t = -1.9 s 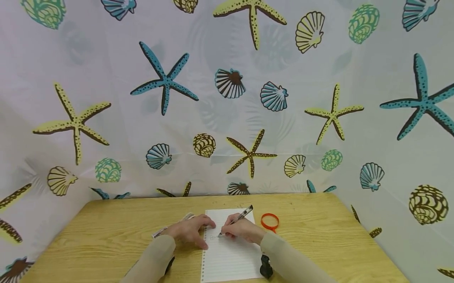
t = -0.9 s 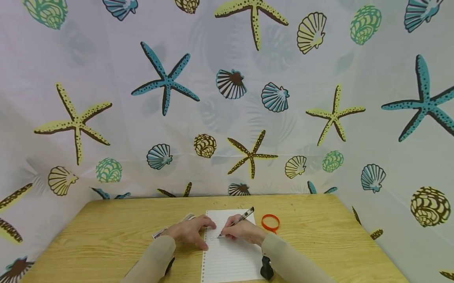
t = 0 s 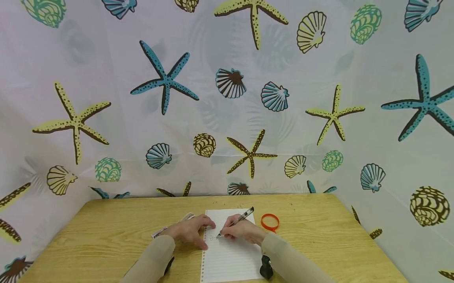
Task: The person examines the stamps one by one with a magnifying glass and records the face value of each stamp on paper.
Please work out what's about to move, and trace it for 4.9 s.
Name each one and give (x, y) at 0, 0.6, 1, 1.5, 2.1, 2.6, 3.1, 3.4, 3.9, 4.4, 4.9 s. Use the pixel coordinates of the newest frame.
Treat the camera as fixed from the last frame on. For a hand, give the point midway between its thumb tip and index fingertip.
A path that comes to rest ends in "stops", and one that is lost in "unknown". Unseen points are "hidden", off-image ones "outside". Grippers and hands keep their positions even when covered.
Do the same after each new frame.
black and clear pen: (237, 222) (237, 222) (238, 221) (240, 218) (251, 213) (250, 225) (248, 231) (253, 231) (265, 231) (278, 232) (287, 232)
right hand: (211, 222) (211, 223) (212, 221) (212, 215) (221, 209) (224, 209) (225, 205) (231, 205) (243, 205) (254, 209) (262, 210)

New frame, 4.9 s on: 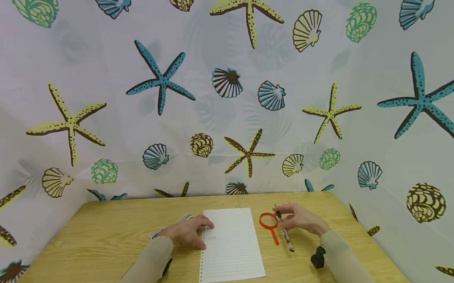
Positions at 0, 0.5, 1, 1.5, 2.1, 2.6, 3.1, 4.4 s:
black and clear pen: (285, 231) (289, 234) (293, 234) (294, 234) stops
left hand: (200, 227) (200, 228) (201, 227) (200, 227) (200, 227) (200, 227) (201, 223) (176, 220)
right hand: (260, 209) (264, 214) (268, 213) (268, 214) (269, 216) (269, 215) (270, 211) (255, 223)

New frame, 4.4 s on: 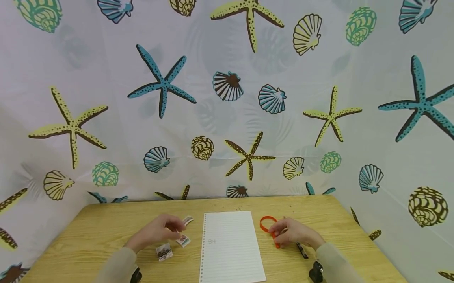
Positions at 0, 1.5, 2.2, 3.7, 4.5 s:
red magnifying glass: (270, 226) (268, 225) (268, 224) (235, 227) (218, 234)
left hand: (177, 222) (162, 239) (162, 242) stops
right hand: (255, 226) (254, 227) (254, 226) (230, 230) (216, 234)

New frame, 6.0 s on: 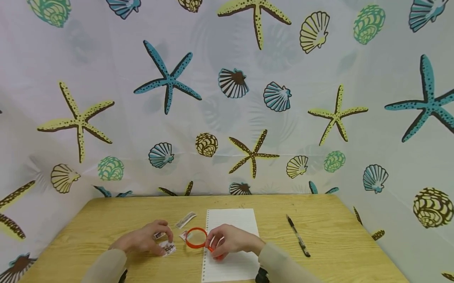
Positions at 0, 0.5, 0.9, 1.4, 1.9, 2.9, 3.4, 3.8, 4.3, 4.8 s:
red magnifying glass: (199, 240) (192, 242) (187, 244) (184, 243) (181, 245) (179, 249) stops
right hand: (200, 240) (193, 242) (191, 241) (188, 240) (186, 241) stops

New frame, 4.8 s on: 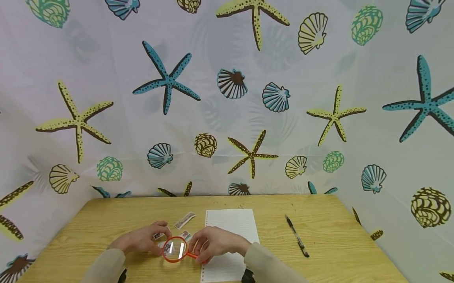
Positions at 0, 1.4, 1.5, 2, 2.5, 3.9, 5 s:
red magnifying glass: (179, 250) (231, 226) (235, 226) (251, 222) (262, 223) (272, 224) (272, 225)
left hand: (162, 236) (173, 215) (177, 215) (190, 213) (200, 214) (206, 225) (204, 230)
right hand: (185, 245) (225, 230) (227, 229) (239, 226) (249, 226) (257, 227) (258, 230)

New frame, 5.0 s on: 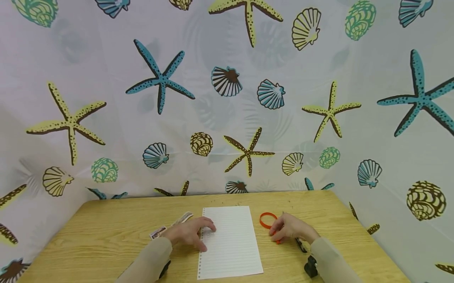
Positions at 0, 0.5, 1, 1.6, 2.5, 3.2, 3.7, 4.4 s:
black and clear pen: (298, 241) (298, 241) (298, 241) (292, 232) (293, 232) (292, 230) (292, 227) (282, 223)
right hand: (256, 227) (256, 226) (263, 217) (271, 217) (270, 220) (271, 218) (269, 215) (261, 209)

